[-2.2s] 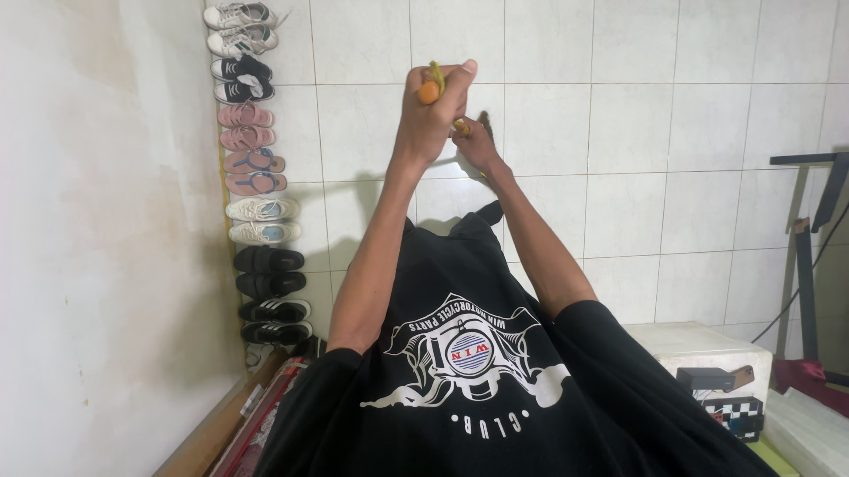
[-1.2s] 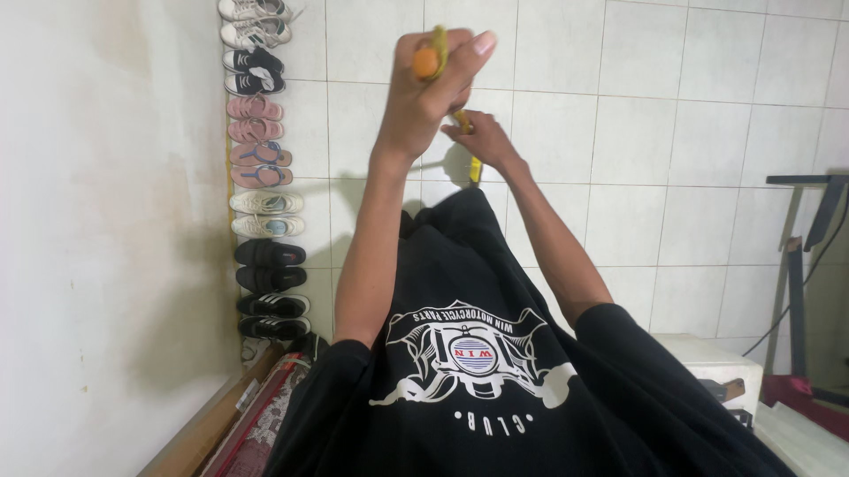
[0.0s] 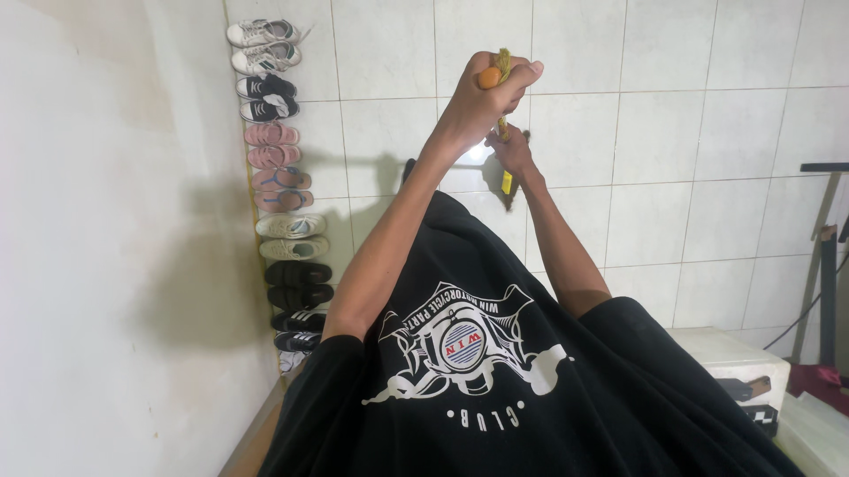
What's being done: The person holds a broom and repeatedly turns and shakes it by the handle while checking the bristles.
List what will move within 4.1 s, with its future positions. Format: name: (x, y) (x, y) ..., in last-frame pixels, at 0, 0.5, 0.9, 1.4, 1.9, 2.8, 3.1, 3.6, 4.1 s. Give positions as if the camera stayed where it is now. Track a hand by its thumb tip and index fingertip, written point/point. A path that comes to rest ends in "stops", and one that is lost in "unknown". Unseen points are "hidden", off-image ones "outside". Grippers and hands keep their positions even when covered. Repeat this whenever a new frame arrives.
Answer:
yellow broom with orange handle tip: (503, 129) (479, 86) (464, 67) (447, 54) (447, 33) (430, 32) outside outside outside
left hand: (539, 70)/(495, 98) outside/(467, 31) outside outside outside outside outside outside outside
right hand: (487, 133)/(488, 136) (467, 106)/(467, 108) (453, 92)/(453, 95) (452, 64)/(458, 53) (448, 73)/(456, 84) (443, 63)/(451, 59) (425, 39)/(429, 30) (401, 2)/(408, 19) (414, 36)/(421, 52)

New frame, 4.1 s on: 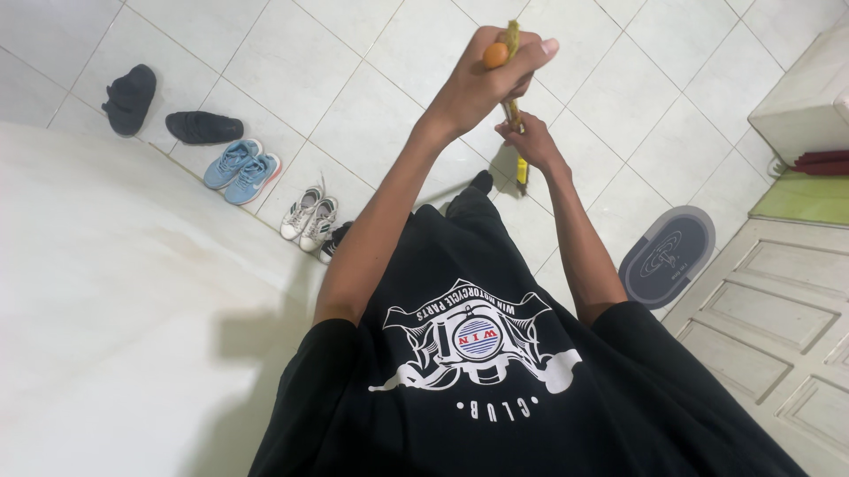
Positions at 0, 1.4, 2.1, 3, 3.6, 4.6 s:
yellow broom with orange handle tip: (513, 117) (520, 59) (502, 18) (543, 61) (522, 55) (416, 16)
left hand: (548, 52)/(506, 92) outside/(537, 1) outside outside outside outside
right hand: (497, 128)/(504, 131) (495, 74)/(493, 56) (483, 57)/(477, 58) (520, 99)/(527, 95) (501, 82)/(508, 67) (421, 42)/(428, 36)

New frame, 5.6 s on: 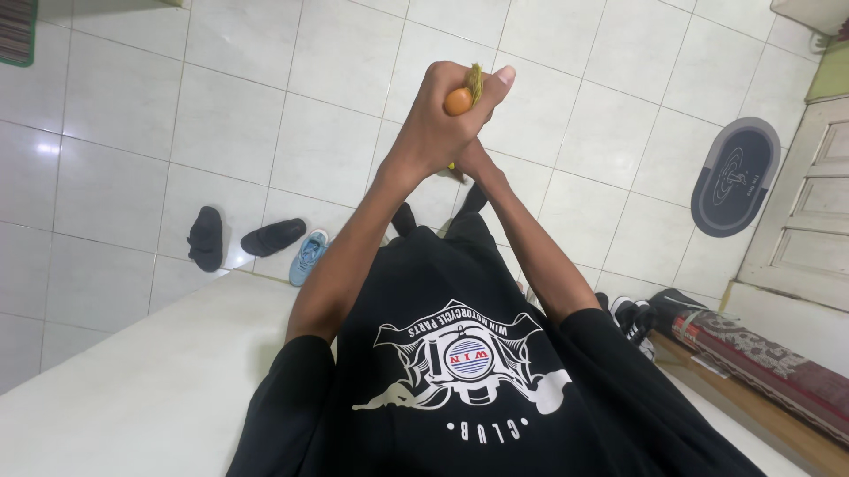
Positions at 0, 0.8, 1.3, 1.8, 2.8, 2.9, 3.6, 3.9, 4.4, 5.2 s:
yellow broom with orange handle tip: (459, 113) (475, 142) (489, 139) (466, 146) (466, 135) (464, 137) (470, 138) (547, 150) (627, 175) (671, 159)
left hand: (511, 76)/(459, 124) (513, 89)/(477, 117) (480, 115)/(502, 144) (443, 105)/(464, 137) (502, 131)/(487, 161) (505, 129)/(486, 161) (432, 67)/(456, 129) (562, 125)/(537, 151) (682, 160)/(646, 184) (716, 164)/(683, 180)
right hand: (433, 130)/(432, 117) (462, 140)/(466, 136) (471, 143)/(471, 143) (457, 147)/(461, 138) (434, 149)/(433, 130) (432, 151)/(432, 133) (449, 143)/(452, 132) (522, 158)/(530, 152) (594, 185)/(601, 178) (639, 157)/(646, 143)

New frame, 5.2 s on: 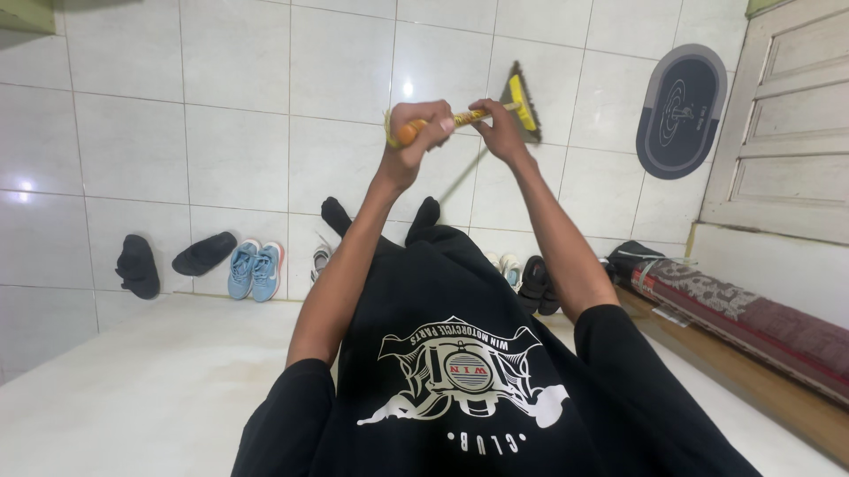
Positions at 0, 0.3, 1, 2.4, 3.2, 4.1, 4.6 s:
yellow broom with orange handle tip: (468, 118) (457, 101) (421, 91) (281, 126) (183, 156) (119, 175) (168, 141)
left hand: (448, 119)/(432, 144) (454, 85)/(433, 117) (419, 51)/(395, 97) (170, 34)/(184, 105) (85, 55)/(124, 107) outside outside/(0, 142)
right hand: (474, 118)/(476, 102) (454, 115)/(452, 98) (424, 97)/(420, 84) (306, 112)/(309, 108) (192, 130)/(187, 108) (194, 148)/(196, 142) (241, 147)/(244, 133)

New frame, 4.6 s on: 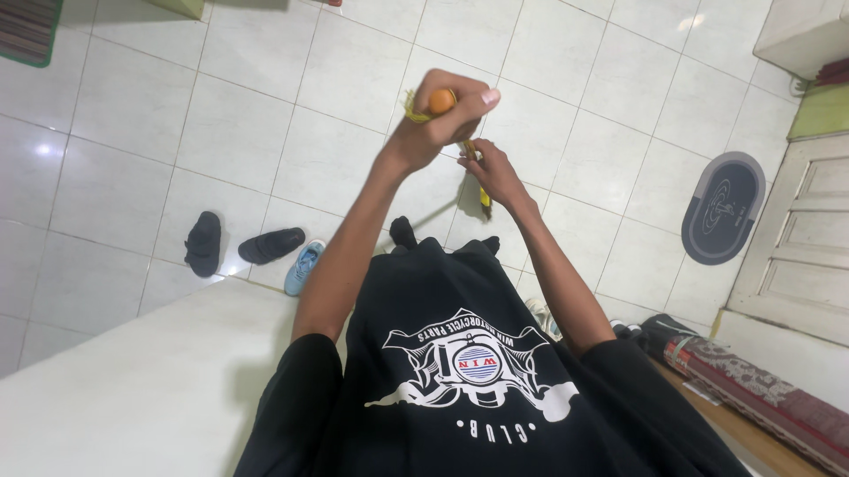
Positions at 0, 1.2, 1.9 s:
yellow broom with orange handle tip: (468, 150) (489, 171) (633, 219)
left hand: (491, 96)/(454, 133) (577, 113)/(530, 143) (697, 193)/(652, 217)
right hand: (463, 162)/(464, 151) (465, 161)/(465, 155) (598, 225)/(603, 216)

